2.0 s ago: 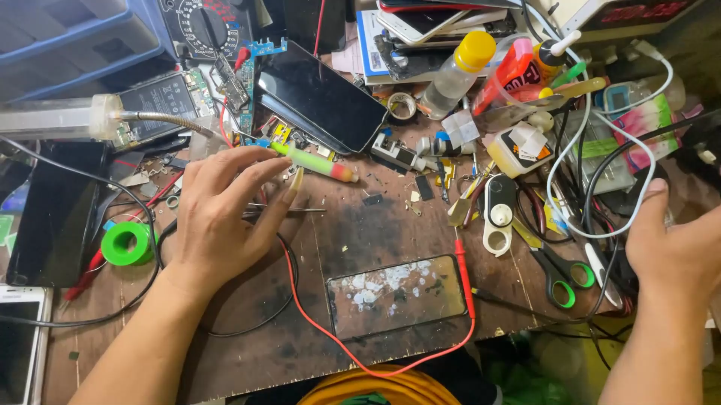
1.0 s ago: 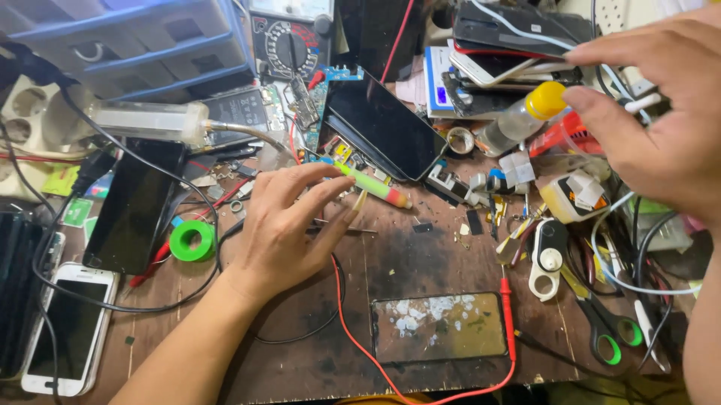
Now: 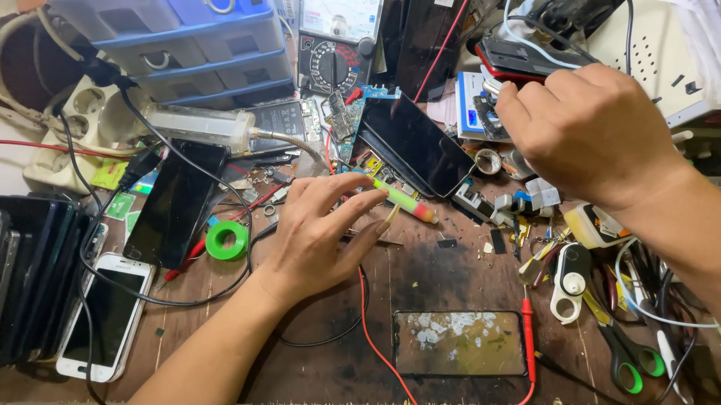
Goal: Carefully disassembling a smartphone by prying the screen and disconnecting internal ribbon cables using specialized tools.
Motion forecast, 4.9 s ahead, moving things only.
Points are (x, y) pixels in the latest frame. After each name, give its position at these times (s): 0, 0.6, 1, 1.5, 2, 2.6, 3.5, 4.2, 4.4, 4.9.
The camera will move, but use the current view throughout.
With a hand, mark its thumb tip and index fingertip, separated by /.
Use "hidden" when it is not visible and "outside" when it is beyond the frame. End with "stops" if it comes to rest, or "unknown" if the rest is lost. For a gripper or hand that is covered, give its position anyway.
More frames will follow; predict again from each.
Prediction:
white and gold iPhone: (496, 84) (575, 71) (469, 207) (424, 245) (424, 235) (453, 255) (443, 254) (437, 267) (437, 266) (447, 254)
left hand: (381, 219)/(383, 195) (383, 221)/(384, 196) (377, 213)/(389, 191) (399, 214)/(402, 181) (402, 217)/(395, 175) (427, 234)/(450, 233) (442, 257)/(450, 217) (469, 302)/(440, 218) (472, 310)/(439, 212) (478, 291)/(445, 187)
right hand: (523, 91)/(519, 99) (606, 77)/(590, 45) (509, 235)/(491, 251) (471, 346)/(465, 280) (439, 269)/(452, 250) (472, 235)/(469, 202) (489, 232)/(480, 195) (479, 247)/(467, 220) (477, 248)/(465, 219) (485, 243)/(480, 214)

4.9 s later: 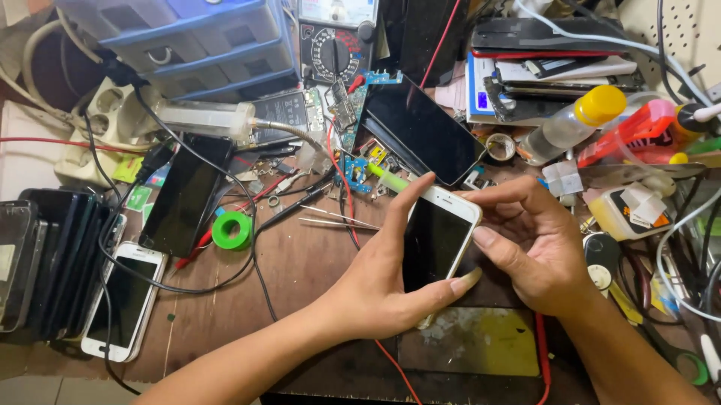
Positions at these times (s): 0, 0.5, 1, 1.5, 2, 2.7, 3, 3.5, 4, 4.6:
white and gold iPhone: (436, 245) (438, 236) (442, 247) (438, 251) (433, 247) (437, 248) (436, 250) (433, 249) (426, 247) (417, 239)
left hand: (463, 283)/(432, 174) (466, 266)/(440, 179) (471, 279)/(444, 185) (473, 270)/(465, 192) (435, 227)/(441, 172) (438, 240)/(449, 184) (431, 239)/(444, 187) (434, 237)/(440, 187) (430, 233)/(431, 182) (454, 245)/(422, 179)
right hand: (479, 233)/(473, 203) (478, 237)/(473, 209) (483, 244)/(479, 218) (475, 237)/(475, 212) (469, 238)/(459, 200) (462, 247)/(465, 223) (457, 252)/(463, 227) (452, 260)/(458, 227) (444, 268)/(447, 223) (441, 286)/(446, 224)

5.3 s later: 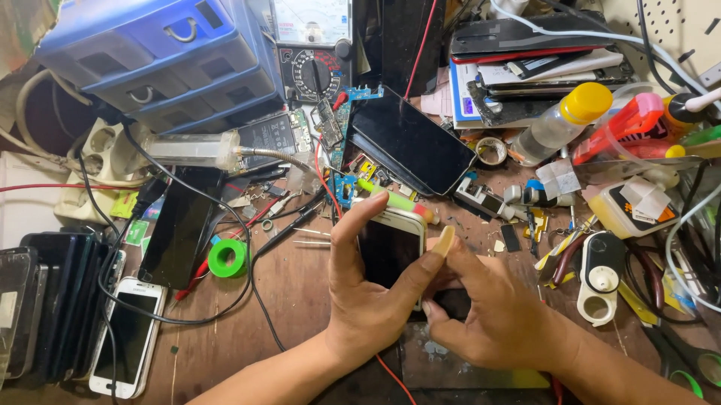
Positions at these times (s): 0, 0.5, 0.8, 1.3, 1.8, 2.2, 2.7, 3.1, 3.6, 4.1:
white and gold iPhone: (390, 254) (382, 246) (392, 238) (431, 232) (411, 239) (407, 253) (397, 256) (393, 255) (377, 258) (385, 270)
left hand: (435, 252)/(381, 201) (412, 235)/(361, 189) (413, 253)/(363, 186) (402, 304)/(458, 257) (432, 261)/(472, 276) (423, 268)/(447, 303) (443, 276)/(448, 291) (426, 261)/(444, 283) (403, 261)/(418, 271) (416, 285)/(408, 266)
right hand: (427, 308)/(420, 245) (421, 305)/(407, 257) (438, 296)/(426, 243) (475, 285)/(441, 222) (489, 306)/(430, 261) (462, 302)/(426, 250) (448, 297)/(419, 268) (448, 299)/(451, 297) (452, 298)/(430, 272) (438, 283)/(428, 273)

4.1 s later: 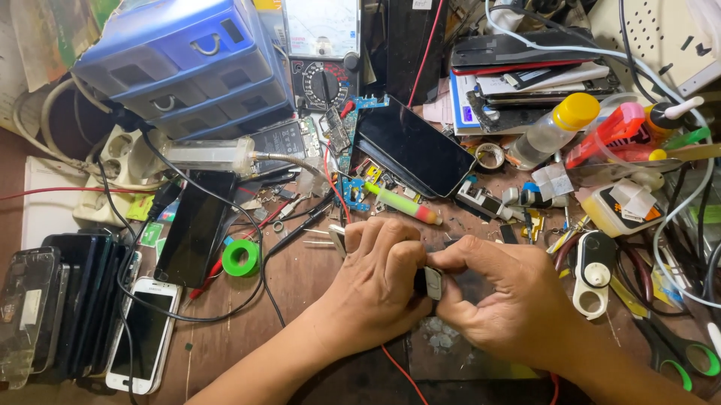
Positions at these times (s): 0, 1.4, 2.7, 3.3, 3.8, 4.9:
left hand: (423, 280)/(416, 262) (419, 295)/(413, 260) (411, 283)/(411, 261) (410, 280)/(407, 257) (407, 282)/(396, 255) (413, 274)/(414, 249)
right hand: (443, 277)/(435, 268) (449, 279)/(431, 254) (445, 290)/(426, 264) (440, 289)/(423, 259) (437, 292)/(418, 252) (439, 287)/(425, 250)

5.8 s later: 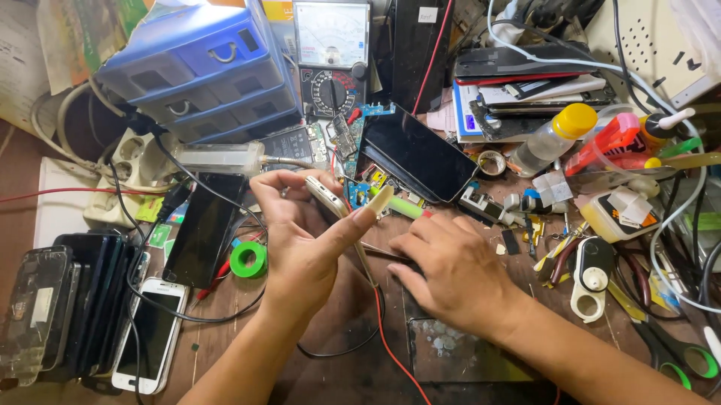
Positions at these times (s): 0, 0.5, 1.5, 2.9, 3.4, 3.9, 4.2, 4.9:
white and gold iPhone: (347, 231) (380, 251) (403, 246) (384, 246) (402, 247) (402, 248) (404, 250) (415, 252)
metal tweezers: (385, 254) (466, 219) (554, 236) (531, 240) (568, 263) (544, 286) (537, 264) (565, 251)
left hand: (366, 213)/(301, 188) (392, 221)/(347, 206) (419, 255)/(412, 234) (428, 255)/(424, 264) (426, 261)/(398, 227) (426, 259)/(389, 230) (418, 262)/(390, 240) (446, 258)/(445, 266)
right hand: (388, 270)/(394, 249) (497, 216)/(492, 213) (496, 248)/(521, 228) (482, 260)/(475, 258) (509, 284)/(516, 263) (479, 294)/(485, 274) (476, 274)/(479, 266) (498, 264)/(502, 258)

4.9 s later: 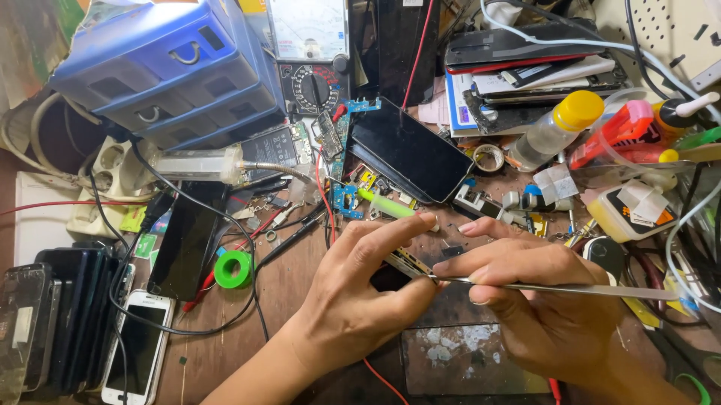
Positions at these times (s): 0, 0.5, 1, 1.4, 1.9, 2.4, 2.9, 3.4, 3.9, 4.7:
white and gold iPhone: (397, 268) (387, 267) (389, 278) (391, 284) (391, 279) (378, 278) (385, 275) (385, 277) (382, 267) (381, 272)
metal tweezers: (554, 288) (544, 309) (518, 353) (530, 357) (523, 277) (491, 343) (483, 356) (484, 315) (492, 287) (476, 212)
left hand: (430, 275)/(429, 283) (422, 279)/(411, 277) (416, 279)/(392, 263) (416, 282)/(399, 272) (422, 285)/(417, 254) (383, 220)/(353, 224) (385, 221)/(355, 226) (384, 223)/(354, 231) (365, 208)/(336, 221) (361, 204)/(345, 216)
right hand: (485, 285)/(491, 278) (477, 310)/(481, 292) (463, 338)/(472, 317) (470, 340)/(466, 320) (462, 283)/(465, 280) (432, 322)/(441, 307) (410, 321)/(427, 305) (424, 299)/(427, 295) (445, 284)/(444, 278) (473, 229)/(486, 208)

